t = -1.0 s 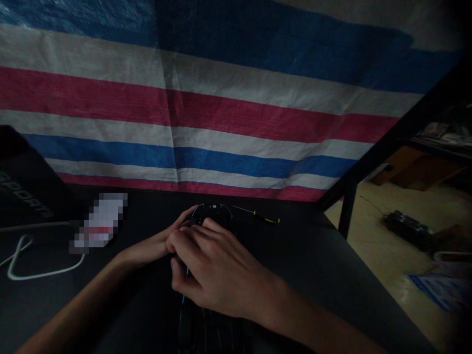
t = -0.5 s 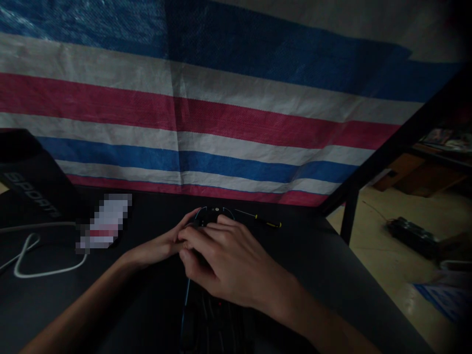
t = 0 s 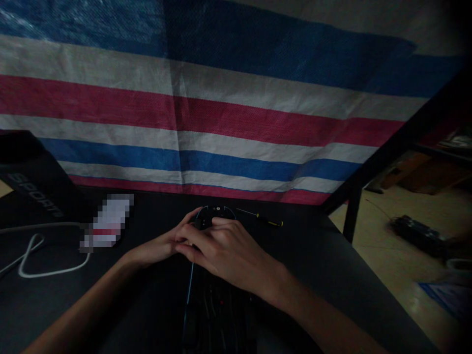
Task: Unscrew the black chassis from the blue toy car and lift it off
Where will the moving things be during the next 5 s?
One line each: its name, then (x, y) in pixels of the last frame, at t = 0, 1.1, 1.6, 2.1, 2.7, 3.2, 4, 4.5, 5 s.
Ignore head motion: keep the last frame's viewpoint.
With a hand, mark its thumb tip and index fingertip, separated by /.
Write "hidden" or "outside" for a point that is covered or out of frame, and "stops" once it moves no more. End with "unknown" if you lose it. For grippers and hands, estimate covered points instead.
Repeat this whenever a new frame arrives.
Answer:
right hand: (180, 252)/(182, 240) (184, 245)/(186, 242) (187, 237)/(192, 236) (185, 247)/(187, 239) (198, 235)/(196, 237) (196, 242)/(196, 239) (192, 250)/(190, 247) (188, 255)/(183, 250) (198, 244)/(193, 241)

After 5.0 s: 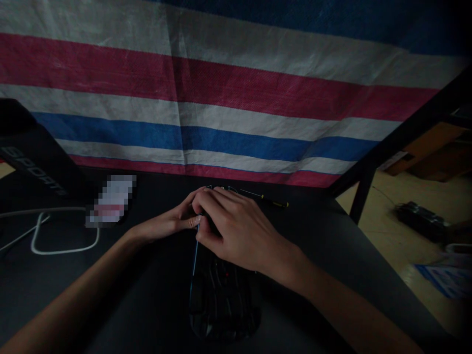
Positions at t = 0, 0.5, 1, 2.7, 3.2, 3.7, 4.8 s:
small black screwdriver: hidden hidden (217, 214) (282, 259) stops
left hand: (203, 223)/(210, 189) (201, 224)/(207, 189) (199, 220)/(205, 188) (188, 206)/(192, 205) (188, 206)/(192, 205) (190, 207)/(193, 207) (194, 208)/(197, 209)
right hand: (201, 217)/(196, 215) (189, 220)/(196, 222) (231, 198)/(229, 201) unknown

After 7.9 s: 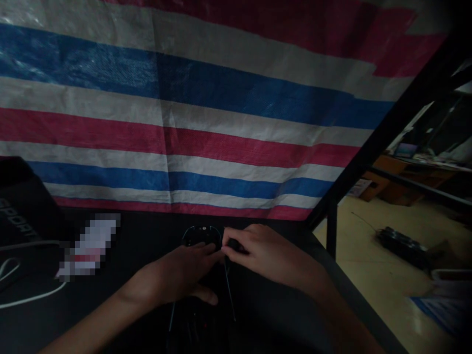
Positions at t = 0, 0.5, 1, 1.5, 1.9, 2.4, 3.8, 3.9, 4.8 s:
small black screwdriver: (226, 257) (225, 264) hidden hidden hidden (231, 271) hidden hidden (231, 262)
right hand: (226, 252)/(227, 254) (228, 262)/(230, 267) (226, 266)/(226, 267) (225, 258)/(223, 257) (230, 263)/(230, 262) (239, 274)/(230, 269) (234, 259)/(231, 259) (234, 263)/(231, 263) (241, 267)/(230, 259)

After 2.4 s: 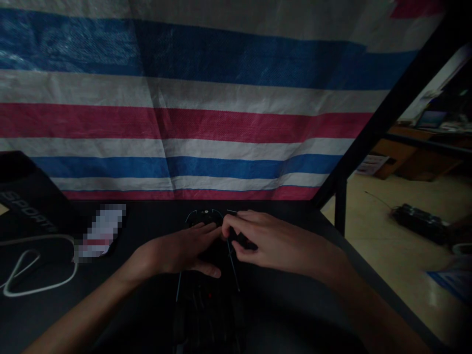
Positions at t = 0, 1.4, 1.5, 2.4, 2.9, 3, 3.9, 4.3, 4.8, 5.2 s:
right hand: (237, 246)/(228, 242) (231, 234)/(229, 234) (232, 237)/(229, 238) (239, 241)/(228, 234) (241, 246)/(228, 240) (234, 242)/(228, 235) (238, 245)/(229, 240) (233, 244)/(225, 235) (240, 250)/(227, 237) (234, 239)/(224, 233)

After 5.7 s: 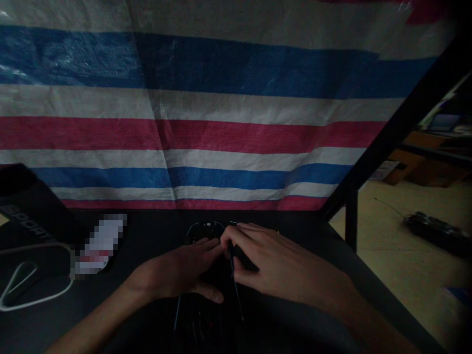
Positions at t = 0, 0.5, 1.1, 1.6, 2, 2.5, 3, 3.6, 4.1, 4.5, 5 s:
small black screwdriver: (231, 257) (229, 254) (231, 260) (232, 259) (234, 264) stops
left hand: (225, 309)/(232, 244) (226, 308)/(232, 248) (227, 310)/(235, 249) (224, 307)/(229, 252) (225, 306)/(236, 256) (226, 308)/(237, 282) (227, 305)/(237, 280) (226, 305)/(233, 280) (226, 310)/(237, 281) (228, 306)/(232, 283) (227, 304)/(234, 278)
right hand: (236, 261)/(224, 253) (233, 254)/(228, 251) (239, 269)/(229, 260) (239, 255)/(236, 255) (238, 261)/(236, 259) (245, 273)/(232, 264) (240, 260)/(237, 259) (236, 265)/(236, 261) (240, 261)/(235, 261) (239, 263)/(233, 260) (238, 252)/(238, 254)

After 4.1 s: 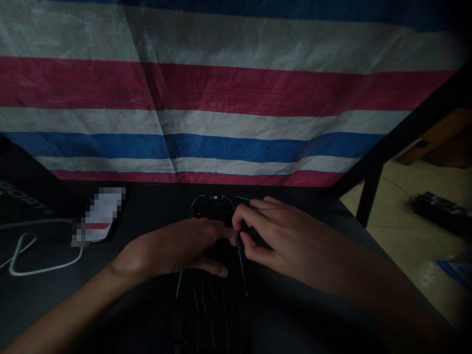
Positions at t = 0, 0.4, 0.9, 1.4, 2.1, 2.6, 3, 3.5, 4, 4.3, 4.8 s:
left hand: (228, 283)/(240, 255) (231, 279)/(235, 257) (229, 278)/(237, 252) (231, 279)/(235, 255) (230, 278)/(238, 254) (231, 279)/(231, 260) (230, 280)/(233, 257) (231, 279)/(226, 261) (231, 282)/(238, 257) (231, 280)/(230, 260) (230, 281)/(236, 257)
right hand: (245, 237)/(239, 236) (244, 239)/(237, 236) (243, 227)/(243, 229) (249, 242)/(239, 238) (250, 241)/(243, 234) (240, 242)/(241, 245) (244, 244)/(237, 239) (240, 246)/(235, 246) (241, 233)/(236, 228) (242, 247)/(236, 243) (241, 234)/(240, 236)

